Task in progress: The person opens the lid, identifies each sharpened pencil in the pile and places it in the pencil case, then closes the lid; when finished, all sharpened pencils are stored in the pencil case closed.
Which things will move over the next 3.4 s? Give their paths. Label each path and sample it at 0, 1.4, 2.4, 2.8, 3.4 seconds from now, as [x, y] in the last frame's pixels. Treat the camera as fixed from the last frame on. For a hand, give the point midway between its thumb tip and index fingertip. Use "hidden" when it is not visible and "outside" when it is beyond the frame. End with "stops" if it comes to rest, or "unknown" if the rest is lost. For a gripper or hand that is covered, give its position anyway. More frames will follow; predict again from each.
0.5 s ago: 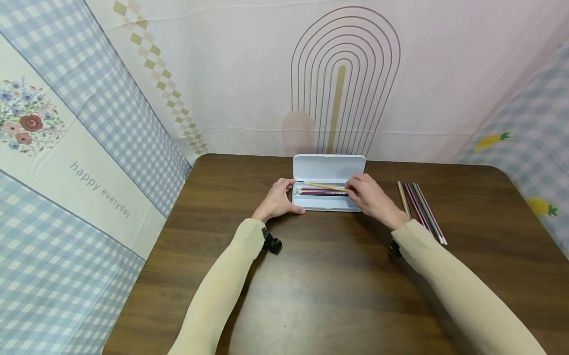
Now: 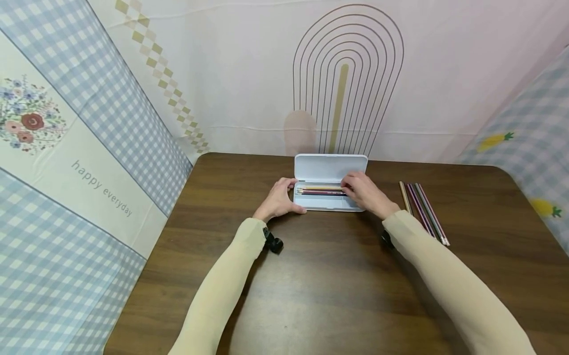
right hand: [345, 189] [342, 185] [365, 161] [364, 175] [359, 193]

